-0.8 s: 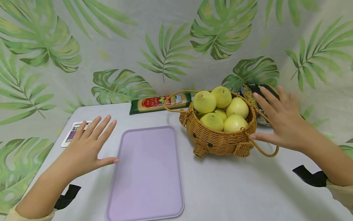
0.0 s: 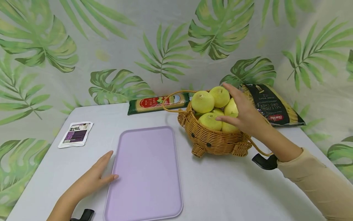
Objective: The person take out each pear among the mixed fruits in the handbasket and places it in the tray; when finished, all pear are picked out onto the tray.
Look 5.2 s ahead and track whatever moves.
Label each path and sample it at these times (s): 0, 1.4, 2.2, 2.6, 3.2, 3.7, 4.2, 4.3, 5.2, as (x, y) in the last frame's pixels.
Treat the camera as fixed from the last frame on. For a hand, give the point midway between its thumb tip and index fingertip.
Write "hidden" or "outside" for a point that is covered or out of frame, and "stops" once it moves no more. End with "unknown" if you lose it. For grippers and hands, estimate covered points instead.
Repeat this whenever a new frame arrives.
yellow-green pear: (203, 102) (203, 102) (202, 102) (202, 102) (205, 99) (182, 116) (148, 132) (146, 133) (137, 131)
right hand: (222, 102) (205, 100) (201, 98) (201, 99) (205, 95) (183, 113) (148, 128) (145, 129) (138, 125)

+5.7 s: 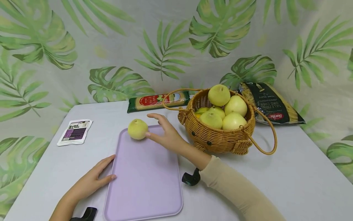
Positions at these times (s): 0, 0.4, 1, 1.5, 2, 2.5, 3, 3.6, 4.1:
right hand: (150, 124) (197, 125) (239, 86) (233, 85) (227, 89) (222, 90) (219, 92) stops

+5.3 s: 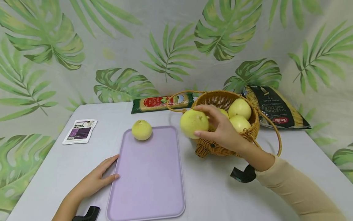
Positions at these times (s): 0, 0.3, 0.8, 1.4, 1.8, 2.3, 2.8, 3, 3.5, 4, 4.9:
yellow-green pear: (194, 124) (171, 130) (160, 130) stops
right hand: (196, 120) (173, 126) (161, 124) (163, 124) (164, 124) (174, 123) (211, 117) (215, 115) (214, 115) (214, 116) (212, 119)

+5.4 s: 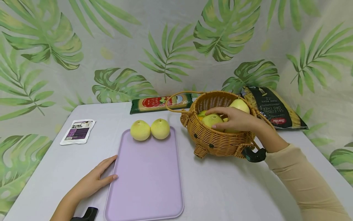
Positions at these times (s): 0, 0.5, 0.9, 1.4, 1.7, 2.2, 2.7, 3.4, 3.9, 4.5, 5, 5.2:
yellow-green pear: (213, 123) (216, 117) (207, 125) (160, 141) (149, 144) (145, 149) (142, 147) stops
right hand: (210, 120) (216, 113) (207, 121) (160, 135) (148, 138) (144, 143) (143, 144) (156, 137) (210, 120) (233, 115) (234, 117) (234, 118)

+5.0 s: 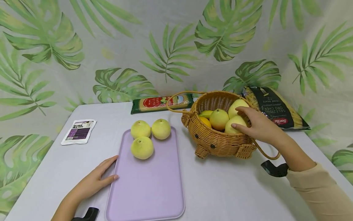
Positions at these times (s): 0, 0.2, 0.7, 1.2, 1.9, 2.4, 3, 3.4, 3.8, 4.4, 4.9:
pale yellow pear: (236, 126) (236, 126) (236, 126) (235, 125) (231, 115) (196, 133) (169, 148) (168, 149) (165, 147) stops
right hand: (235, 117) (235, 118) (232, 121) (230, 121) (232, 113) (197, 132) (167, 143) (166, 145) (165, 143) (163, 143) (191, 137)

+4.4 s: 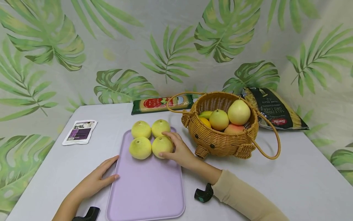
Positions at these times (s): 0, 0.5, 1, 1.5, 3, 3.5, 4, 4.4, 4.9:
right hand: (163, 143) (191, 136) (243, 104) (246, 95) (236, 104) (235, 107) (234, 110) (231, 114) (232, 110)

